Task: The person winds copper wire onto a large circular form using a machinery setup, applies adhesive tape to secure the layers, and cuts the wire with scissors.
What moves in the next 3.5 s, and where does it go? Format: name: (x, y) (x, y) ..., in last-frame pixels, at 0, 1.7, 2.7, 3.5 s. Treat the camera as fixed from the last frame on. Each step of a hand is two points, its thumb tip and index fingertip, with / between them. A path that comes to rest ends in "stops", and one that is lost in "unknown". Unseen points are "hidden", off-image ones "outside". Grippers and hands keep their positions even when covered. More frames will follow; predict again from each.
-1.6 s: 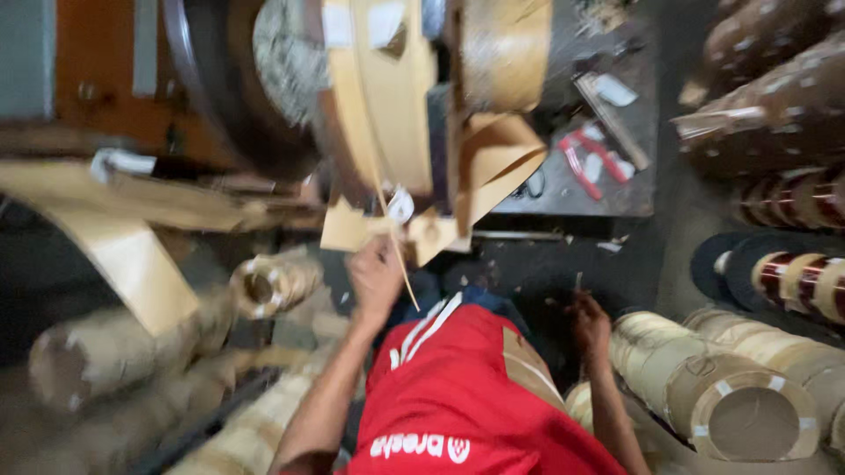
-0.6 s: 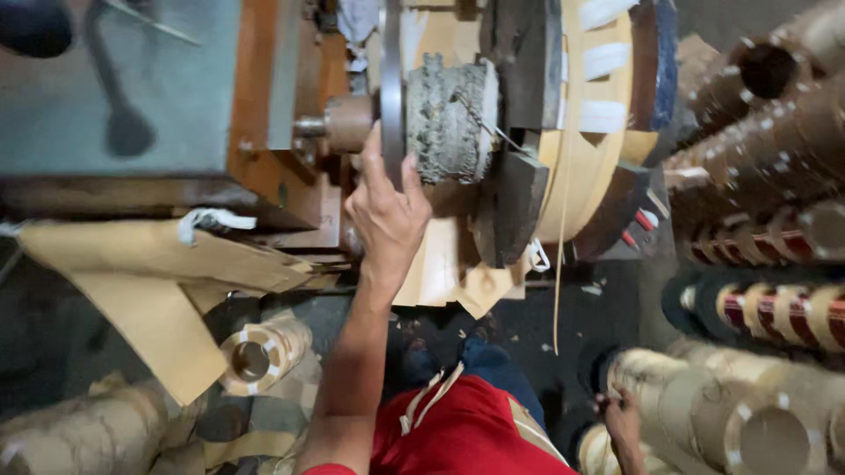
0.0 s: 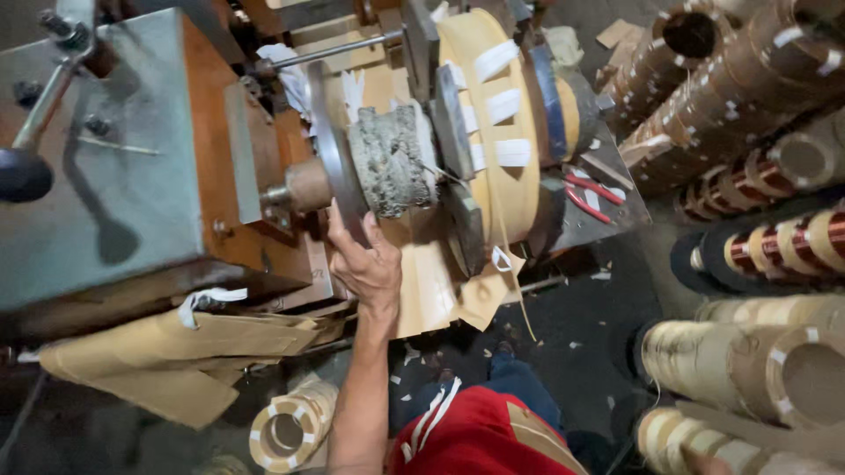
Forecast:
circular winding form with paper-covered coil: (499, 139) hidden (490, 56) (469, 85)
thin paper-covered wire end: (516, 284) hidden (477, 46) (503, 84)
right hand: (636, 380)/(640, 387) (620, 144)/(621, 127) outside outside

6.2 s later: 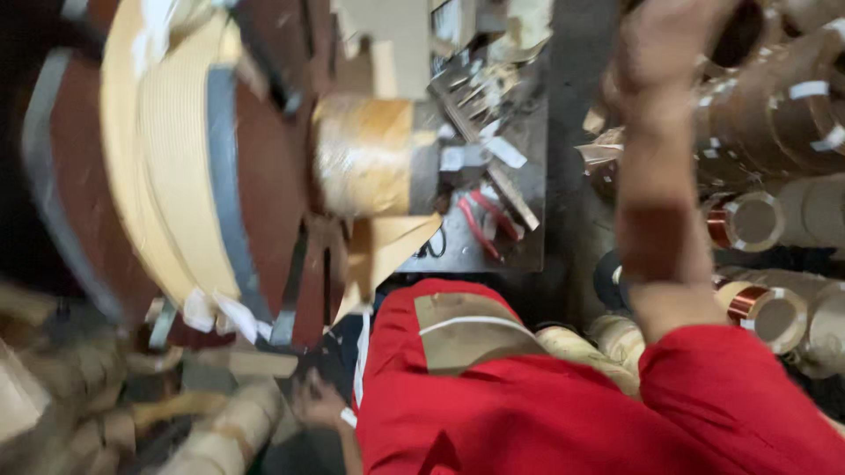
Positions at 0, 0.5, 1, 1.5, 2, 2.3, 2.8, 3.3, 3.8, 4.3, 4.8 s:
small white insulating sleeve: hidden hidden hidden hidden hidden (477, 72) (468, 151) (404, 239) (339, 330) (312, 399) (338, 429)
left hand: (316, 356)/(308, 363) (336, 321)/(341, 327) (354, 306)/(358, 313) (344, 299)/(350, 300) (348, 327)/(352, 325) (316, 358)/(323, 358) (311, 372)/(312, 371) (313, 352)/(316, 346) (312, 370)/(319, 359) (312, 410)/(316, 411) (326, 432)/(333, 432)

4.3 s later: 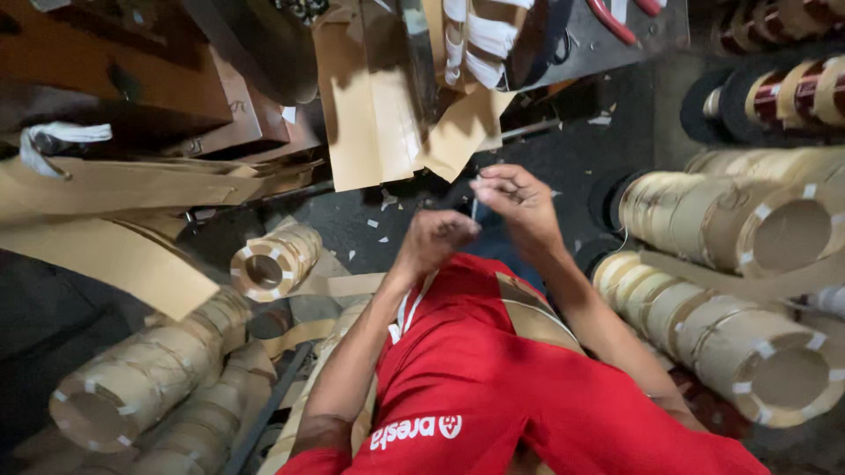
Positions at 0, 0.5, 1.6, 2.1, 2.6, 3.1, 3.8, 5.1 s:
thin paper-covered wire end: hidden hidden (478, 149) (475, 155) (473, 154) (459, 171) (460, 183) (464, 109)
small white insulating sleeve: (475, 205) (511, 225) (518, 219) (509, 218) (508, 217) (492, 228) (482, 234) (479, 190)
left hand: (470, 227)/(472, 230) (491, 243)/(498, 243) (498, 189)/(502, 190) (493, 187)/(496, 187) (493, 190)/(496, 189) (480, 206)/(485, 208) (478, 226)/(480, 224) (470, 130)/(476, 130)
right hand: (484, 196)/(484, 174) (527, 208)/(535, 195) (521, 233)/(549, 199) (515, 227)/(540, 203) (513, 229)/(538, 204) (498, 233)/(526, 213) (496, 244)/(504, 225) (491, 214)/(503, 171)

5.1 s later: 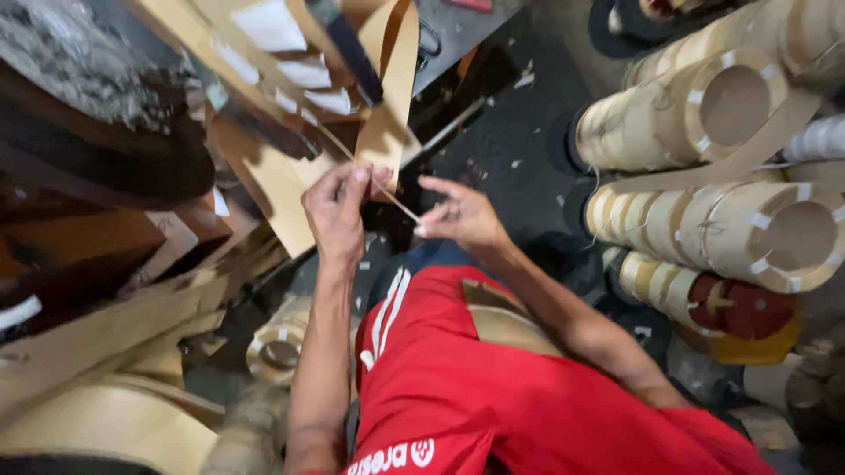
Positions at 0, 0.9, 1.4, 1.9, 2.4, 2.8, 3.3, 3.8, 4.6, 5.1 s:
thin paper-covered wire end: (346, 152) (339, 142) (338, 144) (338, 142) (335, 146) (339, 146) (349, 147) (360, 159) (342, 165) (341, 171)
small white insulating sleeve: (407, 211) (408, 204) (408, 210) (404, 213) (406, 208) (403, 203) (404, 204) (385, 194) (319, 142) (317, 148)
left hand: (360, 167)/(368, 163) (350, 160)/(358, 153) (353, 163)/(358, 156) (352, 160)/(357, 153) (351, 163)/(355, 157) (356, 164)/(363, 157) (360, 166)/(365, 154) (380, 182)/(381, 176) (328, 165)/(336, 142) (334, 167)/(335, 154)
right hand: (426, 227)/(421, 184) (429, 224)/(420, 205) (424, 229)/(416, 203) (426, 235)/(417, 225) (418, 230)/(411, 207) (416, 220)/(406, 187) (427, 220)/(416, 216) (414, 217)/(407, 211) (416, 226)/(407, 219) (417, 227)/(409, 219)

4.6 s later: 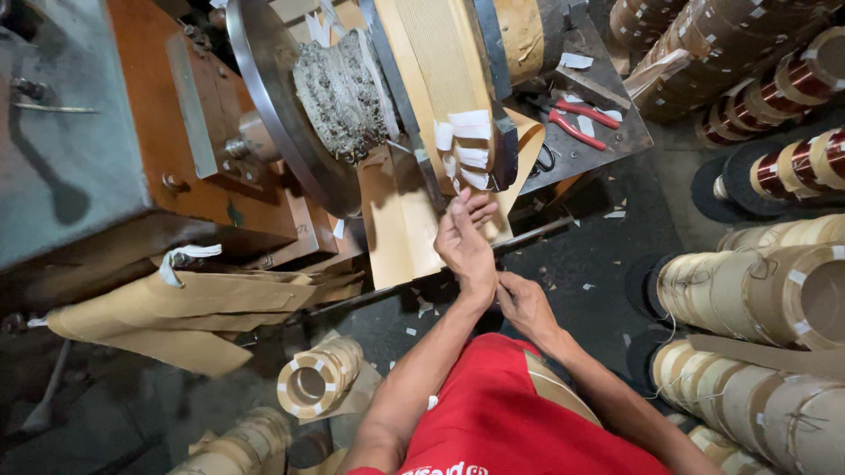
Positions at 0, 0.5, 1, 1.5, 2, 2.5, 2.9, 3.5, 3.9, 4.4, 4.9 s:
circular winding form with paper-covered coil: (442, 77) (442, 77) (442, 77) (442, 77) (442, 77) (442, 77) (442, 77) (442, 77) (442, 77) (442, 77) (456, 67)
thin paper-covered wire end: (462, 211) (458, 216) (468, 190) (461, 179) (462, 177) (469, 167) (469, 201) (467, 190) (461, 182) (442, 184) (448, 183)
small white insulating sleeve: (457, 187) (450, 191) (463, 170) (457, 160) (461, 156) (468, 146) (463, 167) (459, 168) (447, 173) (433, 182) (433, 182)
left hand: (461, 207)/(470, 192) (462, 210)/(463, 201) (467, 185)/(468, 179) (463, 170)/(459, 163) (469, 168)/(464, 164) (474, 159)/(469, 155) (470, 194)/(464, 186) (462, 186)/(454, 175) (454, 187)/(449, 177) (446, 190)/(441, 181) (451, 191)/(446, 184)
right hand: (497, 285)/(491, 276) (499, 286)/(493, 276) (513, 268)/(505, 261) (513, 254)/(508, 249) (512, 250)/(510, 248) (510, 259)/(500, 251) (503, 265)/(499, 262) (495, 279)/(475, 265) (495, 273)/(477, 257) (485, 183)/(466, 169) (477, 167)/(457, 145)

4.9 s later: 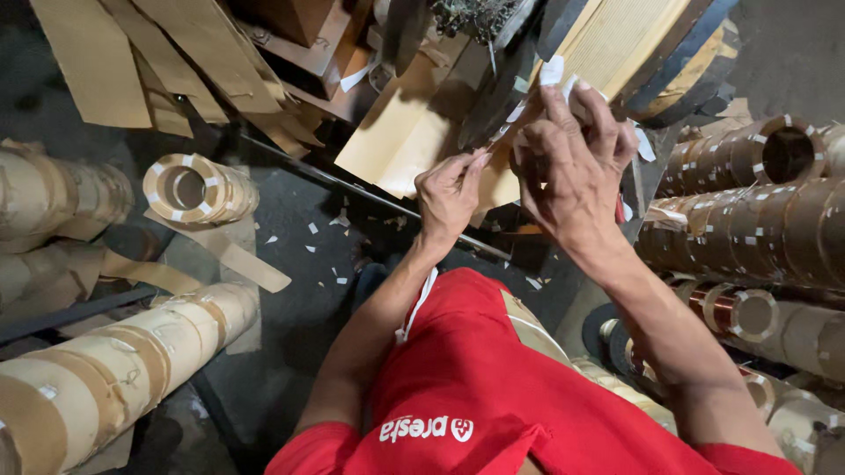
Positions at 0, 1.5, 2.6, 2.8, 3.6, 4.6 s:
circular winding form with paper-covered coil: (601, 59) (599, 75) (581, 68) (584, 70) (583, 44) outside
thin paper-covered wire end: (486, 150) (495, 155) (463, 202) (494, 206) (522, 109) (563, 130)
left hand: (481, 159)/(480, 149) (488, 167)/(488, 159) (539, 224)/(515, 203) (517, 186)/(484, 151) (506, 137)/(513, 126) (559, 151)/(561, 159)
right hand: (527, 159)/(535, 125) (606, 98)/(661, 68) outside outside outside outside

